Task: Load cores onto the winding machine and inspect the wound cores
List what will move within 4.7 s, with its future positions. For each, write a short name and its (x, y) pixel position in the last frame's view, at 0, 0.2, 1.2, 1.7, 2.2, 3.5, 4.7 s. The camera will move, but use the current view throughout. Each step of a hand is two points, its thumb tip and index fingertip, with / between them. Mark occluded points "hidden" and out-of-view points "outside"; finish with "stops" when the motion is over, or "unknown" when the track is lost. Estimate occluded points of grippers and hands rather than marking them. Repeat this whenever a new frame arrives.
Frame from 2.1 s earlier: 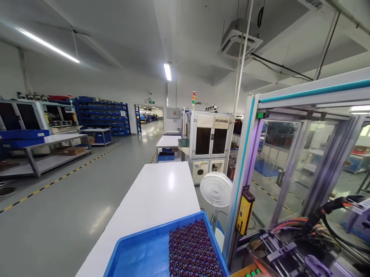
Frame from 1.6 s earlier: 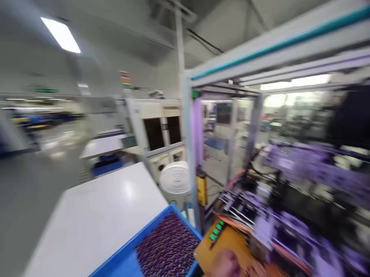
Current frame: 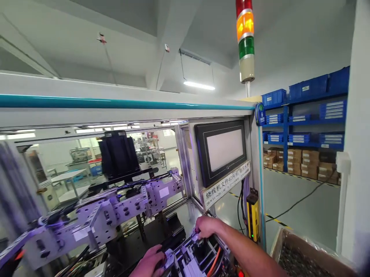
right hand: (193, 236)/(197, 232) (189, 235)/(192, 235) outside outside unknown

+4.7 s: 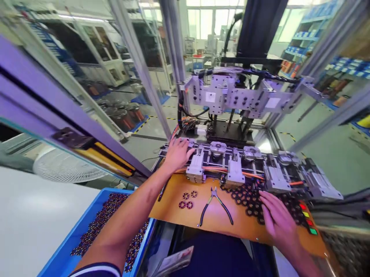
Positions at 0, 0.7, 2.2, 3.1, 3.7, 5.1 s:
unwound black stator core: hidden (229, 222) (218, 144) stops
left hand: (195, 148)/(192, 143) (226, 230)/(230, 214) (182, 199)/(175, 188) (183, 198)/(178, 190) (193, 175)/(191, 162) (245, 243)/(248, 226)
right hand: (261, 206)/(255, 197) (236, 228)/(231, 228) (218, 146)/(219, 149) (224, 150)/(218, 149) (246, 168)/(235, 156) (250, 245)/(247, 245)

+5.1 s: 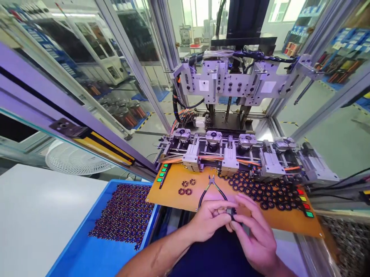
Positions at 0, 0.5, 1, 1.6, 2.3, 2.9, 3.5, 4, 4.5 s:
unwound black stator core: (232, 213) (216, 202) (221, 184) (248, 135) stops
left hand: (233, 219)/(239, 205) (220, 210)/(219, 195) (205, 195)/(205, 185) (176, 184)/(172, 178) (177, 185)/(170, 177) (178, 185)/(170, 177) (176, 194)/(166, 184) (201, 200)/(202, 190) (219, 210)/(222, 196)
right hand: (238, 221)/(234, 221) (220, 208)/(218, 209) (225, 183)/(223, 187) (250, 137)/(248, 138) (261, 144)/(248, 140) (256, 144)/(245, 142) (256, 183)/(249, 175) (237, 191)/(231, 192) (224, 208)/(220, 207)

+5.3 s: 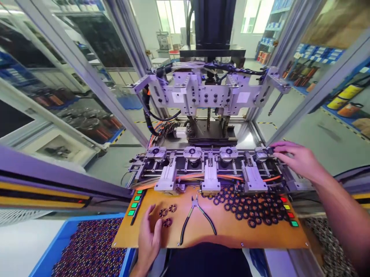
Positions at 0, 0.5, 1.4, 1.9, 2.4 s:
unwound black stator core: (270, 150) (262, 150) stops
right hand: (273, 152)/(271, 154) (268, 151)/(264, 152) (277, 159)/(263, 154) stops

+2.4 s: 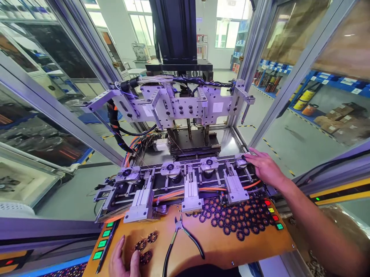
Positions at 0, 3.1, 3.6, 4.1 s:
left hand: (134, 249)/(121, 237) outside/(112, 276) unknown

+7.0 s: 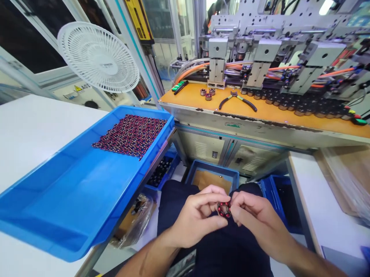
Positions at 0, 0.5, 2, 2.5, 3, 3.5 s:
core wound with red copper wire: (224, 209) (224, 216) (230, 226) (230, 228) (228, 232) (231, 235)
left hand: (228, 231)/(231, 202) (227, 232)/(229, 209) (233, 249)/(233, 221) (235, 260)/(234, 220) outside/(233, 223) outside/(237, 228)
right hand: (230, 205)/(238, 224) (236, 215)/(248, 233) (237, 220)/(245, 237) (236, 223)/(243, 241) (257, 233)/(247, 223) (250, 238)/(243, 240)

